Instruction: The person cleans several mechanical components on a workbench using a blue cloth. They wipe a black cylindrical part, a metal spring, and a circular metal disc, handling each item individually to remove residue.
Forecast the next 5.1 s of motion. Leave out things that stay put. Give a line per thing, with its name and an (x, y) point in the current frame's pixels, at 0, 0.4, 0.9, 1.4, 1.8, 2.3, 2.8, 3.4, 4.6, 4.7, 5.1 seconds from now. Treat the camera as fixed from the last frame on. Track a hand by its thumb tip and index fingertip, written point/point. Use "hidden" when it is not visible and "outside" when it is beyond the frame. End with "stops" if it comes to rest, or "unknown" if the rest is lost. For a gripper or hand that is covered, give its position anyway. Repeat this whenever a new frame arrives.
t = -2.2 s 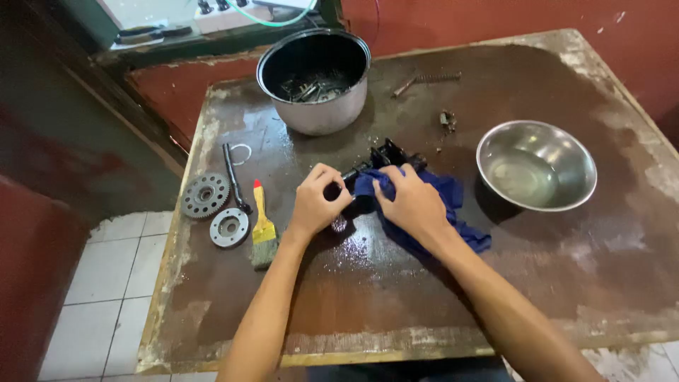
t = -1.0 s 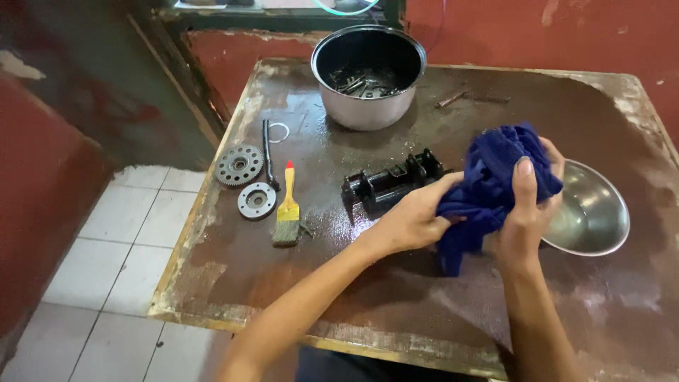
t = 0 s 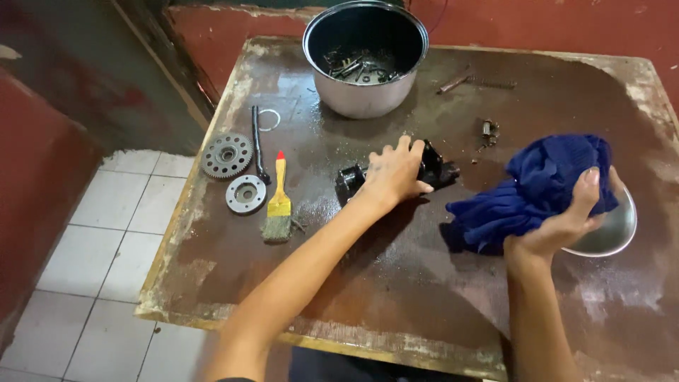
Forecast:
blue cloth: (536, 191) (524, 194) (519, 193) (519, 189) (512, 189) (513, 191) (506, 188) (474, 199) (441, 212) (449, 208) (449, 210)
black cylindrical metal part: (401, 177) (410, 184) (408, 182) (416, 176) (429, 156) (454, 129) (400, 145) (384, 210) (430, 160) (436, 158) (430, 162)
left hand: (430, 187)/(417, 145) (412, 191)/(414, 165) (404, 178)/(429, 151) (398, 172)/(415, 141) (402, 145)/(426, 109) (434, 125)/(430, 76) (391, 144)/(371, 105) (382, 152)/(408, 150) (414, 151)/(419, 115) (415, 156)/(421, 122) (426, 194)/(425, 132)
right hand: (594, 183)/(594, 162) (576, 179)/(581, 166) (572, 176)/(576, 161) (564, 172)/(568, 158) (557, 173)/(562, 161) (554, 173)/(558, 158) (547, 171)/(552, 158) (501, 182)/(509, 169) (501, 171)/(463, 161) (508, 168)/(466, 160) (488, 165)/(454, 162)

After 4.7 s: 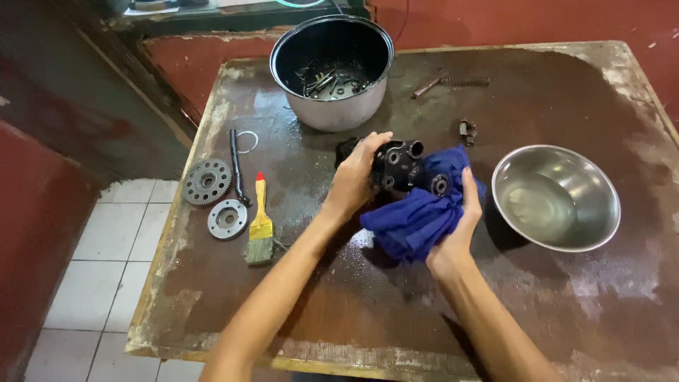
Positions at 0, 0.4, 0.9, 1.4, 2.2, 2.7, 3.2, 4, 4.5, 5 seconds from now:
blue cloth: (417, 215) (417, 217) (404, 202) (386, 174) (368, 175) (385, 189) (374, 216) (377, 183) (366, 160) (378, 195)
black cylindrical metal part: (398, 168) (387, 174) (363, 167) (354, 158) (359, 148) (350, 170) (339, 189) (343, 193) (340, 176) (342, 171)
left hand: (383, 165)/(382, 133) (394, 204)/(382, 143) (379, 194)/(343, 130) (351, 166)/(342, 134) (352, 160)/(364, 156) (343, 167)/(349, 146) (316, 189)/(343, 157) (325, 201)/(359, 163) (312, 164)/(350, 147) (310, 160)/(337, 144)
right hand: (468, 171)/(429, 166) (448, 170)/(418, 169) (424, 155)/(414, 141) (377, 171)/(390, 143) (374, 223)/(348, 189) (387, 165)/(392, 142) (371, 177)/(373, 160) (342, 172)/(319, 155) (360, 134)/(366, 120) (382, 168)/(381, 155)

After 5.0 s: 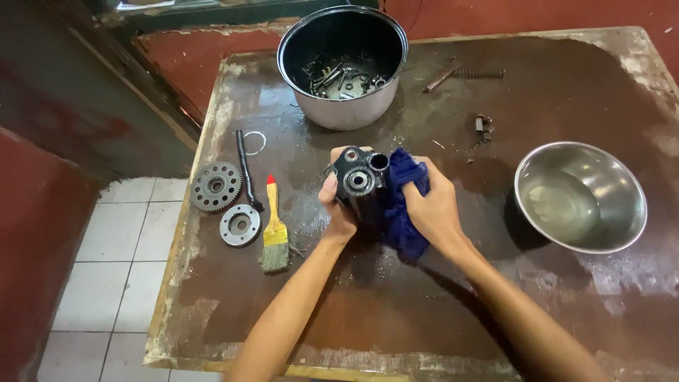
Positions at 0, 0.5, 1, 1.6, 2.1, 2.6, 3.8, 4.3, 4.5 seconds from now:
blue cloth: (401, 207) (400, 214) (408, 221) (402, 225) (400, 227) (406, 229) (406, 216) (406, 232) (409, 211)
left hand: (328, 173)/(355, 153) (328, 176)/(355, 154) (327, 168)/(354, 150) (328, 165)/(355, 149) (326, 165)/(351, 143) (338, 153)/(360, 131) stops
right hand: (405, 177)/(403, 163) (403, 179)/(402, 170) (402, 176)/(399, 177) (400, 186)/(400, 176) (398, 184)/(400, 176) (392, 201)/(398, 184) (395, 181)/(405, 164) (394, 204)/(401, 180) (397, 179)/(410, 159)

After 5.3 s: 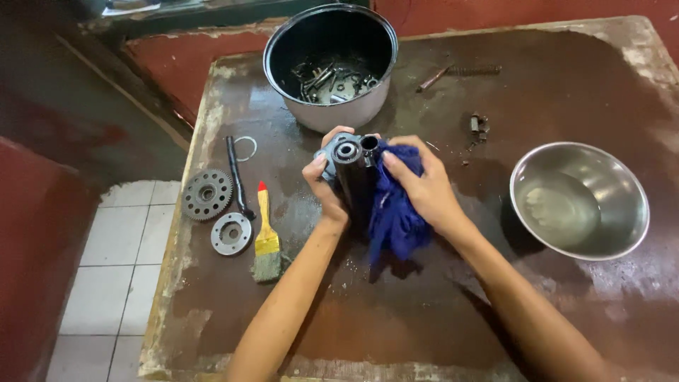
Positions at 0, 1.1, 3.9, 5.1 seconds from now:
blue cloth: (396, 207) (393, 208) hidden (599, 276)
black cylindrical metal part: (353, 175) (351, 171) (285, 185) (283, 184)
left hand: (319, 156)/(349, 128) (319, 156)/(347, 124) (315, 175)/(282, 148) (442, 129)/(442, 113)

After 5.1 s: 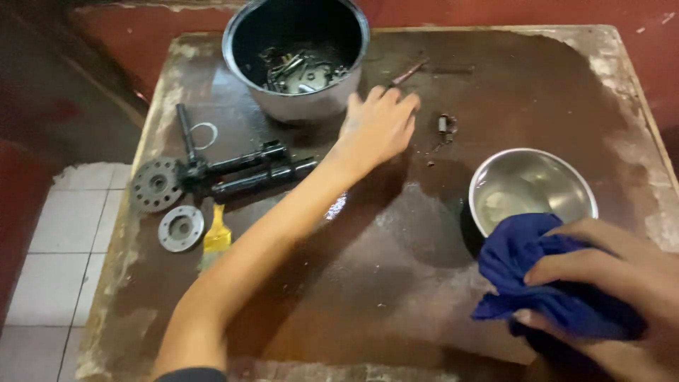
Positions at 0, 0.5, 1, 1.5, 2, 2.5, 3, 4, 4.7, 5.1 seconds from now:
blue cloth: (541, 278) (601, 262) (469, 260) (397, 274) (395, 287) (406, 266) (384, 263) (392, 242) (374, 270) (383, 281)
metal coil spring: (451, 70) (450, 65) (396, 146) (365, 207) (358, 243) (370, 223) (341, 172) (358, 191) (350, 209) (354, 212)
left hand: (408, 122)/(409, 106) (445, 77)/(443, 57) (398, 119)/(400, 116) (391, 278)/(395, 208) (372, 256)/(380, 253) (369, 254)/(376, 227) (338, 187)/(356, 172) (336, 205)/(358, 188) (340, 212)/(362, 190) (345, 212)/(357, 189)
right hand: (525, 315)/(532, 266) (573, 278)/(593, 232) (475, 333)/(452, 234) (394, 265)/(403, 174) (411, 283)/(411, 211) (410, 230)/(429, 186) (377, 223)/(404, 181) (352, 232)/(340, 197) (354, 219)/(357, 194) (348, 226)/(351, 200)

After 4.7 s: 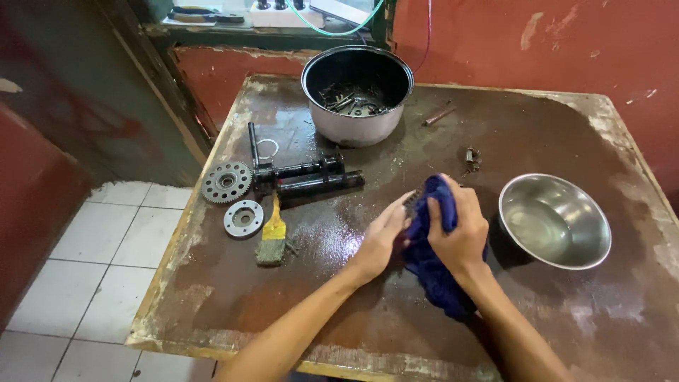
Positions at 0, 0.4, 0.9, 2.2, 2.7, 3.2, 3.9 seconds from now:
blue cloth: (433, 249) (440, 260) (440, 256) (459, 262) (446, 257) (452, 268) (449, 257)
left hand: (400, 208)/(416, 195) (399, 212)/(407, 198) (401, 213)/(416, 208) (397, 212)/(413, 207) (406, 214)/(417, 203) (398, 217)/(410, 206) (415, 221)/(420, 200)
right hand: (418, 209)/(426, 186) (412, 214)/(420, 191) (418, 217)/(429, 193) (420, 218)/(431, 194) (427, 214)/(439, 193) (409, 231)/(416, 206) (428, 217)/(441, 197)

